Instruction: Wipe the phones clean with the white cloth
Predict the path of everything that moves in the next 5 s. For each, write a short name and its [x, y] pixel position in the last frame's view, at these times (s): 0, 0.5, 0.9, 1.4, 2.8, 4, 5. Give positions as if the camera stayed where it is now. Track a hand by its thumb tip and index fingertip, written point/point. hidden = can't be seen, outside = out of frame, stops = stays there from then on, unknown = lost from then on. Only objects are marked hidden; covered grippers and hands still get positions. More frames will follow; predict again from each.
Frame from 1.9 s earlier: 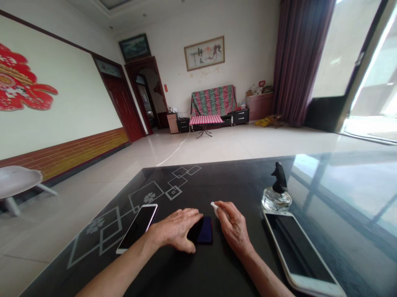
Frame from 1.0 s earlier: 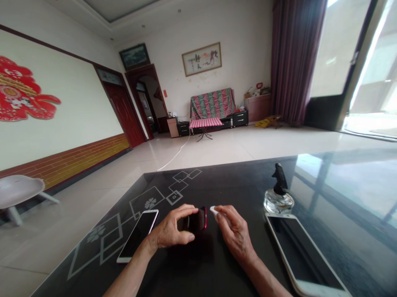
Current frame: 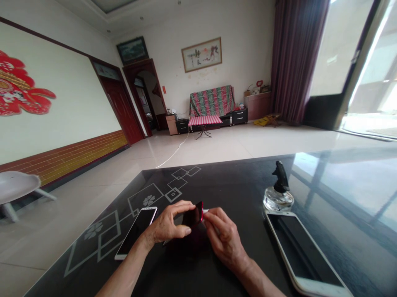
red phone with dark blue screen: [189, 217] [190, 219] [188, 218] [188, 218] [182, 220] [191, 210] [196, 222]
white cloth: [205, 212] [206, 209] [206, 210] [206, 211] [210, 208] [200, 217] [214, 206]
left hand: [186, 231]/[196, 208] [187, 233]/[198, 212] [185, 231]/[196, 211] [185, 232]/[196, 212] [183, 223]/[195, 204] [194, 219]/[194, 195] [194, 236]/[200, 203]
right hand: [208, 221]/[200, 217] [211, 217]/[203, 212] [213, 215]/[207, 212] [210, 219]/[202, 214] [216, 211]/[210, 207] [204, 217]/[203, 217] [216, 210]/[214, 208]

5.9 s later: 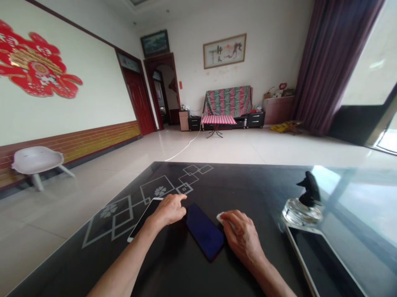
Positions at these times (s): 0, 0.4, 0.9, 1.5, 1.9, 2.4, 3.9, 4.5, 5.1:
red phone with dark blue screen: [205, 231] [205, 232] [208, 233] [211, 234] [209, 233] [210, 232] [203, 229] [278, 242] [333, 266]
white cloth: [220, 217] [215, 225] [216, 219] [217, 223] [219, 259] [218, 260] [253, 278] stops
left hand: [182, 210]/[190, 199] [187, 207]/[192, 200] [191, 211]/[199, 201] [199, 234]/[205, 216] [196, 236]/[201, 218] [193, 228]/[200, 216] [206, 242]/[200, 217] [293, 275]/[265, 226] [373, 296]/[320, 249]
right hand: [225, 220]/[220, 219] [220, 228]/[215, 231] [221, 220]/[217, 220] [222, 223]/[218, 223] [221, 265]/[217, 262] [222, 266]/[217, 264] [225, 279]/[210, 253] [321, 285]/[295, 255] outside/[363, 288]

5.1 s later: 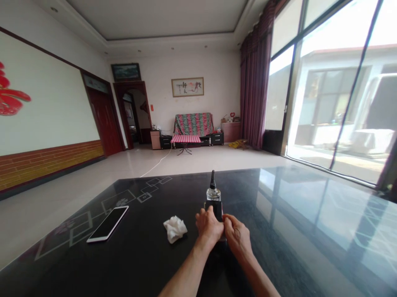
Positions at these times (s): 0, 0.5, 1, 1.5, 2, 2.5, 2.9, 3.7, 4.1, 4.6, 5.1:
white phone with black screen: [109, 224] [109, 224] [109, 224] [111, 221] [117, 221] [159, 228] [157, 232] [160, 230] [159, 233] [159, 234] [160, 231]
white cloth: [175, 229] [175, 229] [175, 229] [169, 226] [172, 225] [176, 215] [178, 215] [164, 224] [163, 220] [158, 226] [163, 214]
left hand: [223, 220]/[212, 209] [224, 221]/[214, 212] [168, 219]/[170, 211] [110, 230]/[102, 219] [112, 232]/[109, 219] [148, 245]/[150, 219] [145, 260]/[152, 224] [156, 255]/[157, 219] [155, 256]/[154, 216] [154, 255]/[154, 214] [154, 248]/[153, 214]
right hand: [228, 218]/[221, 218] [228, 219]/[222, 221] [199, 229]/[193, 222] [168, 229]/[169, 222] [169, 232]/[172, 226] [175, 220]/[177, 214] [176, 220]/[178, 212] [163, 232]/[160, 227] [161, 223]/[159, 224] [157, 228]/[154, 230] [162, 215]/[161, 217]

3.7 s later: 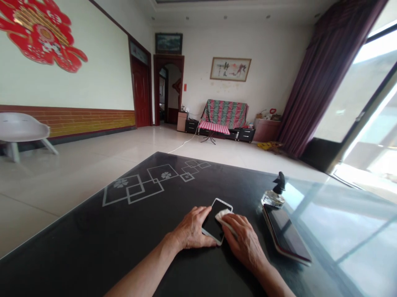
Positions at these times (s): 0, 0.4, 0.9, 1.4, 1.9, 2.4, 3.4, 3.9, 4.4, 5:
white cloth: [222, 216] [218, 210] [214, 215] [215, 203] [208, 221] [216, 200] [217, 198] [219, 222] [225, 201] [225, 221]
left hand: [219, 248]/[215, 208] [219, 249]/[212, 203] [218, 248]/[211, 201] [216, 240]/[210, 201] [212, 236]/[212, 201] [209, 233]/[211, 201] [210, 232]/[213, 208] [211, 231]/[212, 224] [210, 232]/[213, 221] [210, 230]/[213, 220]
right hand: [227, 226]/[221, 219] [221, 214]/[215, 213] [218, 219]/[212, 219] [219, 205]/[214, 206] [212, 228]/[205, 228] [219, 203]/[215, 203] [220, 201]/[216, 201] [222, 229]/[216, 226] [228, 204]/[223, 203] [230, 227]/[223, 226]

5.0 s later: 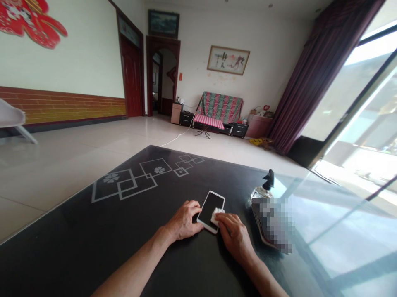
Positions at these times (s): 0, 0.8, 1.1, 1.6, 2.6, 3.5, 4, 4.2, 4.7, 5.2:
white cloth: [217, 215] [218, 207] [215, 215] [211, 192] [209, 190] [211, 192] [208, 209] [212, 211] [218, 195] [218, 217]
right hand: [221, 222]/[215, 220] [222, 212]/[215, 211] [218, 221]/[211, 220] [213, 196]/[208, 197] [212, 194]/[207, 193] [214, 194]/[209, 194] [211, 216]/[203, 215] [216, 216]/[209, 215] [221, 199]/[216, 198] [223, 224]/[215, 223]

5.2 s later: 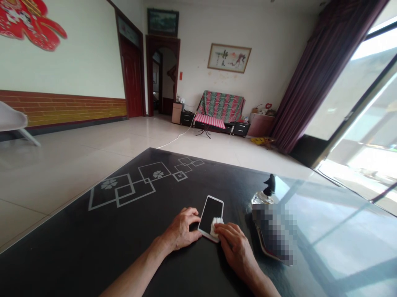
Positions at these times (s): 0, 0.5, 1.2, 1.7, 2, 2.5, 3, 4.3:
white cloth: [216, 226] [220, 199] [213, 210] [209, 200] [209, 217] [209, 195] [211, 219] [209, 208]
right hand: [221, 233]/[214, 232] [222, 203]/[217, 202] [216, 216]/[210, 215] [212, 207]/[206, 206] [212, 227]/[204, 225] [211, 198]/[206, 198] [214, 226]/[206, 223] [212, 215]/[206, 213]

